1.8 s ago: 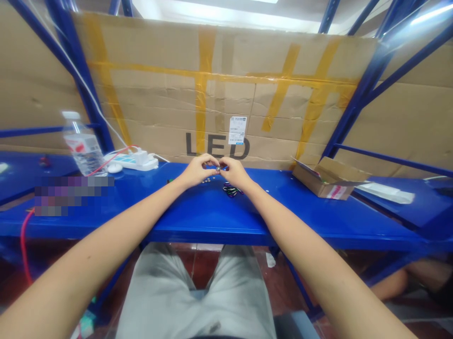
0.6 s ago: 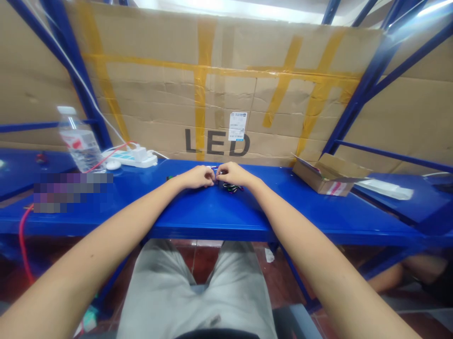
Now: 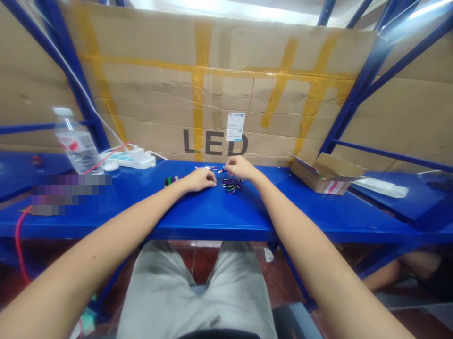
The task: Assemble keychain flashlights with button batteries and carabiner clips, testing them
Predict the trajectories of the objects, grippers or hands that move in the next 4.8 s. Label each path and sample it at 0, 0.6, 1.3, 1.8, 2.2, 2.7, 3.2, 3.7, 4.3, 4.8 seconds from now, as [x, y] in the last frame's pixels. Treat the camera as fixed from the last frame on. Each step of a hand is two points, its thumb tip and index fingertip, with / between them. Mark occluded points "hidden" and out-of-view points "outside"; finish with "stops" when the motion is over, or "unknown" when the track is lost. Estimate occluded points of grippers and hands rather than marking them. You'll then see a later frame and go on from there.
left hand: [215, 185]/[215, 185] [214, 167]/[212, 166] [215, 167]/[217, 168] [215, 165]/[215, 164] [218, 168]/[218, 167] [218, 169]/[221, 169] [203, 172]/[206, 175] [214, 174]/[212, 176] [212, 166]/[210, 167] [212, 171]/[214, 173]
right hand: [227, 169]/[226, 170] [222, 171]/[220, 169] [222, 171]/[218, 167] [221, 170]/[220, 164] [222, 172]/[221, 165] [221, 174]/[221, 166] [219, 175]/[220, 168] [221, 181]/[219, 175] stops

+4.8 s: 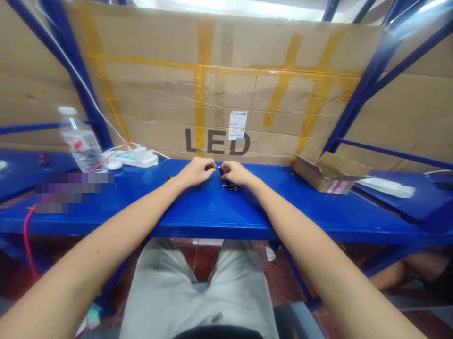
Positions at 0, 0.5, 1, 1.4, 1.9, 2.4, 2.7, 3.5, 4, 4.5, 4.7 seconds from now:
left hand: [214, 170]/[216, 171] [222, 185]/[224, 188] [211, 189]/[214, 188] [213, 187]/[217, 191] [212, 185]/[216, 186] [214, 178]/[216, 179] [218, 173]/[219, 175] [215, 171]/[221, 171] [212, 172]/[221, 173] [208, 173]/[211, 175] [210, 174]/[209, 179]

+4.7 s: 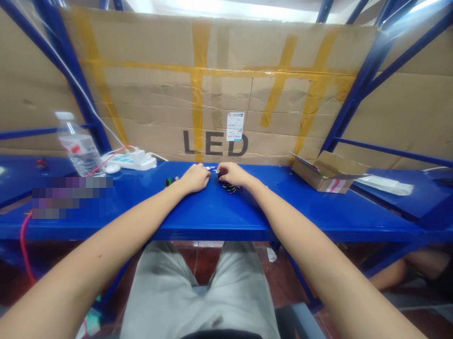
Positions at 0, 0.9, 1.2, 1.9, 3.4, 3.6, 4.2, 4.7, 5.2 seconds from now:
left hand: [209, 176]/[208, 181] [212, 185]/[216, 184] [212, 183]/[213, 185] [216, 172]/[220, 170] [216, 168]/[216, 166] [218, 170]/[218, 169] [215, 164]/[215, 172] [216, 167]/[215, 172] [216, 170]/[216, 173]
right hand: [221, 179]/[218, 175] [223, 179]/[220, 175] [223, 179]/[220, 175] [221, 178]/[219, 174] [225, 163]/[228, 165] [220, 163]/[222, 166] [220, 166]/[221, 167] [224, 167]/[222, 173] [222, 170]/[224, 176]

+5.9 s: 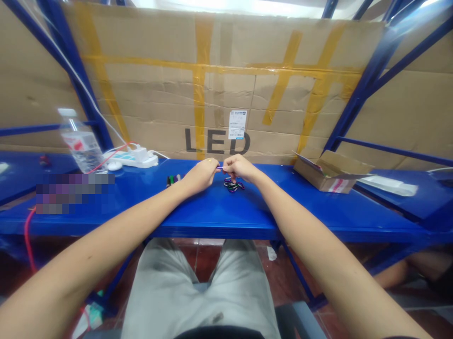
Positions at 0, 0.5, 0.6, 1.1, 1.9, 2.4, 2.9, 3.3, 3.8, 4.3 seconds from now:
left hand: [219, 169]/[218, 171] [219, 167]/[218, 170] [218, 165]/[217, 170] [212, 166]/[216, 168] [210, 175]/[214, 176] [209, 176]/[212, 179] [216, 167]/[214, 164] [214, 158]/[212, 164] [204, 148]/[214, 162] [201, 147]/[217, 156]
right hand: [226, 172]/[227, 172] [225, 167]/[225, 171] [229, 168]/[227, 170] [228, 174]/[227, 174] [222, 177]/[217, 180] [220, 177]/[217, 179] [216, 172]/[214, 174] stops

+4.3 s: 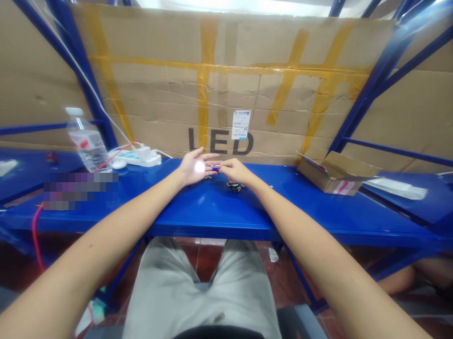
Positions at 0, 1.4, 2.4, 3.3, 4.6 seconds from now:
left hand: [205, 147]/[220, 156] [203, 143]/[219, 156] [202, 143]/[219, 155] [214, 166]/[213, 166] [208, 168]/[207, 168]
right hand: [221, 170]/[220, 176] [221, 171]/[218, 178] [221, 169]/[216, 173] [222, 170]/[219, 163] [223, 169]/[221, 170]

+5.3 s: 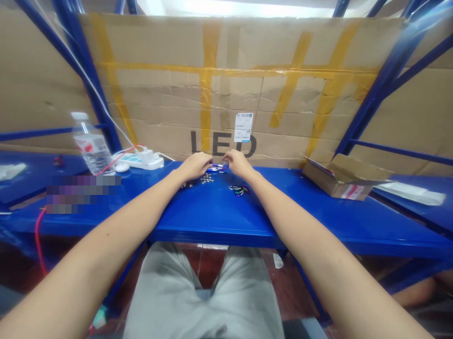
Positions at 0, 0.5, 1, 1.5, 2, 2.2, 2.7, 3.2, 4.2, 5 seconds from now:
blue mini flashlight barrel: hidden hidden hidden [187, 171] [218, 164] [226, 158] [226, 167] stops
left hand: [211, 166]/[212, 167] [210, 169]/[209, 170] [206, 167]/[206, 167] [194, 183]/[193, 176] [222, 172]/[222, 155] [220, 167]/[218, 152] [200, 176]/[208, 176] [200, 176]/[209, 176] [197, 179]/[209, 179] [200, 184]/[202, 182]
right hand: [226, 158]/[221, 160] [227, 172]/[224, 172] unknown

